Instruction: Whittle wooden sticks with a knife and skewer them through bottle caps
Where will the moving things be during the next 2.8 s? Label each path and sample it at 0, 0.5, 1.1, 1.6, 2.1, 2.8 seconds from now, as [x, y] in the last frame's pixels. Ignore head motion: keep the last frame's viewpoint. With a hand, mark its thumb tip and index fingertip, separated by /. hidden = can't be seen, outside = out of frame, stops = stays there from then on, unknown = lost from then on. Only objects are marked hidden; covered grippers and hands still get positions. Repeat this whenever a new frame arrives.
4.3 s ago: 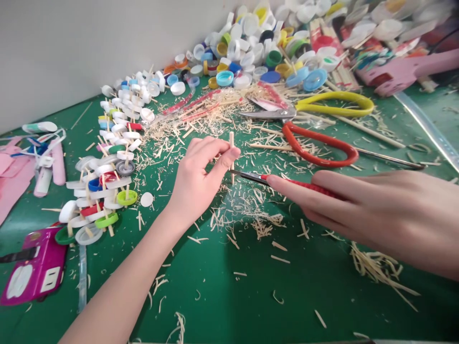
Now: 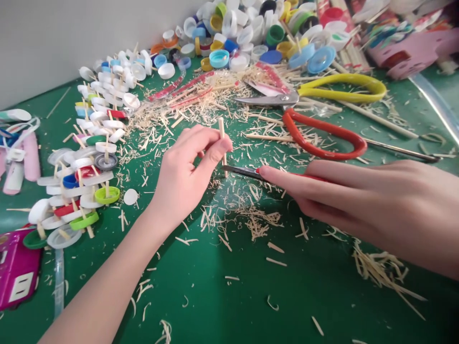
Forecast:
red and black utility knife: [288, 180] [284, 189] [279, 182] [288, 184] [285, 181] [283, 182]
right hand: [313, 204]/[271, 172] [307, 200]/[263, 175] [306, 203]/[263, 172] [303, 193]/[264, 165] [306, 189]/[269, 165] [301, 191]/[266, 164]

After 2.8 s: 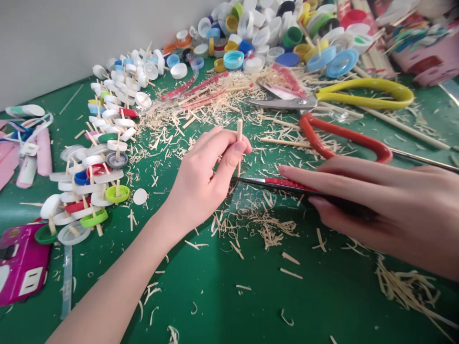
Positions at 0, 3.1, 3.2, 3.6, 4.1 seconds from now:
left hand: [245, 144]/[250, 157] [253, 148]/[234, 164] [253, 148]/[236, 163] [256, 150]/[236, 164] [257, 149]/[235, 164]

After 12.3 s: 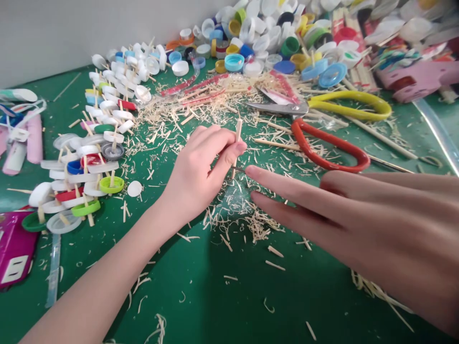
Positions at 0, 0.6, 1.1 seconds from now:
right hand: [337, 228]/[260, 202] [299, 227]/[267, 208] [314, 230]/[252, 207]

